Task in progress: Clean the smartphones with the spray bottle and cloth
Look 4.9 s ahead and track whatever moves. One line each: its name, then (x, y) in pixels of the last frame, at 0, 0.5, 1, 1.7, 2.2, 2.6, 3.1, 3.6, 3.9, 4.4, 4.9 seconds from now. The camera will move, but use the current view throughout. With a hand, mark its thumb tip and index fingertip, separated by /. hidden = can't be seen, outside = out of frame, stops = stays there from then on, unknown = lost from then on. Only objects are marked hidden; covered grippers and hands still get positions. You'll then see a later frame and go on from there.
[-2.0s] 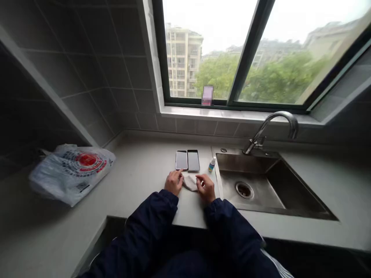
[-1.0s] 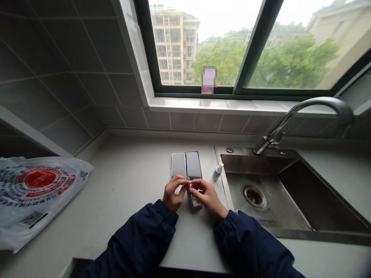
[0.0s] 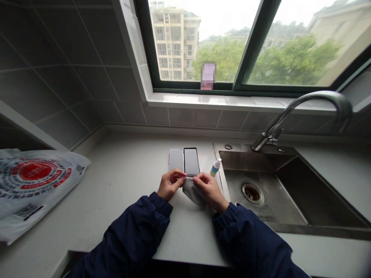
light grey cleaning cloth: (193, 191) (192, 188) (196, 179) (196, 179) (198, 180) (205, 169) (179, 176) (182, 167) (182, 168) (178, 174) (178, 174)
pink smartphone: (176, 161) (176, 161) (177, 160) (173, 160) (170, 166) (183, 177) (182, 174) (184, 175) (185, 176) (179, 172) (180, 174)
left hand: (186, 178)/(186, 177) (179, 170)/(179, 168) (185, 162)/(167, 149) (179, 163)/(170, 156) (171, 164)/(174, 159) (174, 166)/(188, 166) (172, 166)/(182, 164) (173, 167)/(185, 166) (173, 167)/(186, 165) (167, 164)/(180, 161) (169, 163)/(182, 163)
right hand: (194, 178)/(197, 182) (193, 183)/(196, 186) (199, 177)/(200, 178) (199, 177)/(200, 177) (200, 174)/(202, 173) (205, 175)/(202, 165) (176, 206)/(174, 183) (178, 192)/(178, 170) (180, 192)/(179, 171) (178, 200)/(173, 181) (181, 194)/(176, 179)

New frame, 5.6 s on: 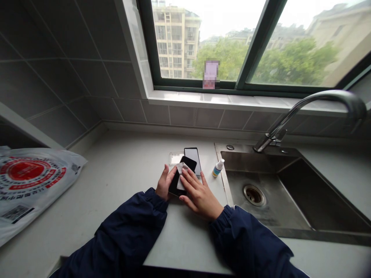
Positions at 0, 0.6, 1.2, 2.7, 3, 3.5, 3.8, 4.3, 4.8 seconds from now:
light grey cleaning cloth: (181, 172) (180, 171) (185, 168) (196, 174) (202, 176) (194, 169) (188, 168) (182, 172) (175, 179)
pink smartphone: (183, 176) (185, 177) (179, 173) (186, 183) (185, 183) (181, 176) (178, 174) (177, 172) (173, 168)
left hand: (168, 164)/(184, 163) (171, 165)/(188, 165) (167, 163)/(180, 160) (185, 181)/(195, 172) (176, 170)/(193, 171) (173, 166)/(186, 164) (170, 164)/(183, 162) (168, 163)/(184, 164) (162, 161)/(178, 162)
right hand: (182, 196)/(180, 176) (182, 197)/(179, 176) (185, 191)/(182, 172) (194, 186)/(197, 164) (207, 177)/(202, 162) (189, 187)/(195, 166) (185, 194)/(186, 172) (183, 199)/(177, 182) (182, 206)/(174, 188)

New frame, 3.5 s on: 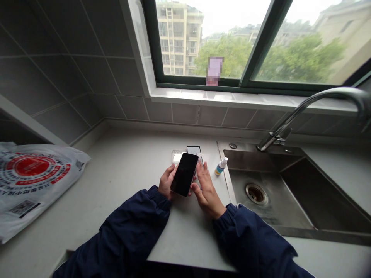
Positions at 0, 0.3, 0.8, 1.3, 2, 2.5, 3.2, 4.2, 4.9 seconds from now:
light grey cleaning cloth: (198, 167) (191, 165) (185, 170) (179, 177) (182, 181) (186, 178) (189, 186) (188, 180) (186, 184)
pink smartphone: (184, 174) (181, 172) (181, 169) (176, 165) (182, 168) (184, 167) (182, 166) (187, 175) (188, 174)
left hand: (176, 164)/(190, 162) (173, 161)/(186, 159) (172, 161)/(187, 162) (165, 159)/(181, 159) (175, 165)/(190, 162) (181, 167)/(182, 156) (185, 172)/(185, 161) (186, 174)/(192, 167) (185, 172)/(193, 168)
right hand: (193, 184)/(198, 164) (189, 192)/(189, 170) (187, 197)/(181, 180) (185, 203)/(178, 185) (192, 190)/(182, 184) (191, 188)/(185, 180) (192, 188)/(186, 178) (189, 195)/(189, 170) (188, 199)/(187, 172)

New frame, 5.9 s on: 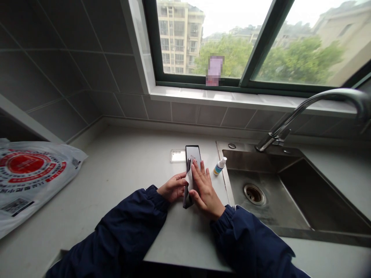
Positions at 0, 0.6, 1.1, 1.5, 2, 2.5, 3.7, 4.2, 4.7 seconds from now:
light grey cleaning cloth: (190, 178) (184, 184) (190, 174) (190, 175) (185, 180) (186, 178) hidden (185, 182) (192, 192)
pink smartphone: (188, 184) (186, 174) (187, 184) (187, 181) (186, 178) (187, 176) hidden (179, 168) (184, 165)
left hand: (186, 180)/(194, 171) (182, 169)/(192, 168) (186, 181)/(194, 174) unknown
right hand: (189, 192)/(192, 166) (186, 198)/(183, 173) (192, 188)/(194, 164) (190, 189)/(193, 165) (187, 194)/(187, 170) (188, 188)/(188, 168) unknown

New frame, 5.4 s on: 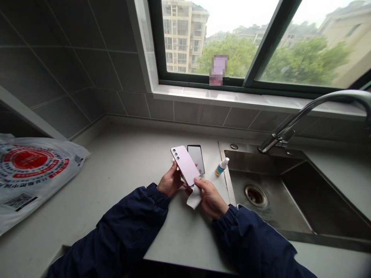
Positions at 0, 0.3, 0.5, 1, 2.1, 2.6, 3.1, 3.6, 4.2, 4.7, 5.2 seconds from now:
light grey cleaning cloth: (194, 198) (190, 199) (192, 196) (206, 170) (183, 172) (176, 179) (192, 164) (199, 163) (190, 165) (176, 181) (196, 162)
pink smartphone: (185, 165) (184, 165) (179, 163) (180, 166) (182, 168) (183, 169) (190, 177) (190, 181) (184, 172) (181, 169) (187, 175)
left hand: (177, 160)/(191, 160) (175, 159)/(190, 160) (169, 157)/(187, 158) (172, 159)/(188, 162) (175, 161)/(191, 165) (176, 162)/(194, 169) (180, 166)/(198, 169) (184, 168)/(199, 170) (172, 161)/(189, 161) (166, 159)/(188, 162) (177, 162)/(193, 164)
right hand: (194, 177)/(188, 177) (192, 179)/(185, 181) (191, 181)/(185, 183) (207, 171)/(202, 165) (183, 200)/(177, 183) (179, 206)/(172, 188) (183, 194)/(184, 172) (192, 184)/(196, 163) (187, 191)/(185, 172) (181, 204)/(174, 190) (187, 188)/(190, 167)

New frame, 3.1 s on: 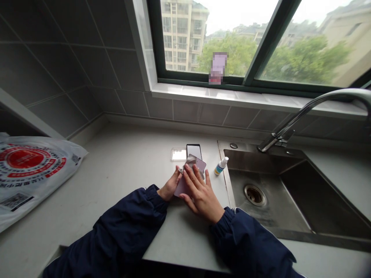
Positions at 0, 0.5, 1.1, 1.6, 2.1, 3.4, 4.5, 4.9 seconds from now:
light grey cleaning cloth: (191, 164) (198, 162) (189, 164) (175, 180) (195, 162) (194, 162) (181, 173) (191, 165)
pink smartphone: (190, 177) (189, 181) (183, 171) (180, 169) (186, 175) (186, 177) (179, 168) (184, 173)
left hand: (179, 165)/(197, 169) (183, 168)/(198, 170) (171, 160)/(188, 160) (165, 158)/(187, 162) (176, 162)/(192, 163) (174, 164)/(194, 164) (163, 158)/(187, 160) (168, 159)/(188, 160)
right hand: (182, 193)/(183, 171) (191, 183)/(195, 163) (186, 190)/(184, 171) (180, 204)/(173, 190) (186, 188)/(189, 166) (187, 188)/(191, 166) (185, 195)/(176, 185) (189, 187)/(187, 169)

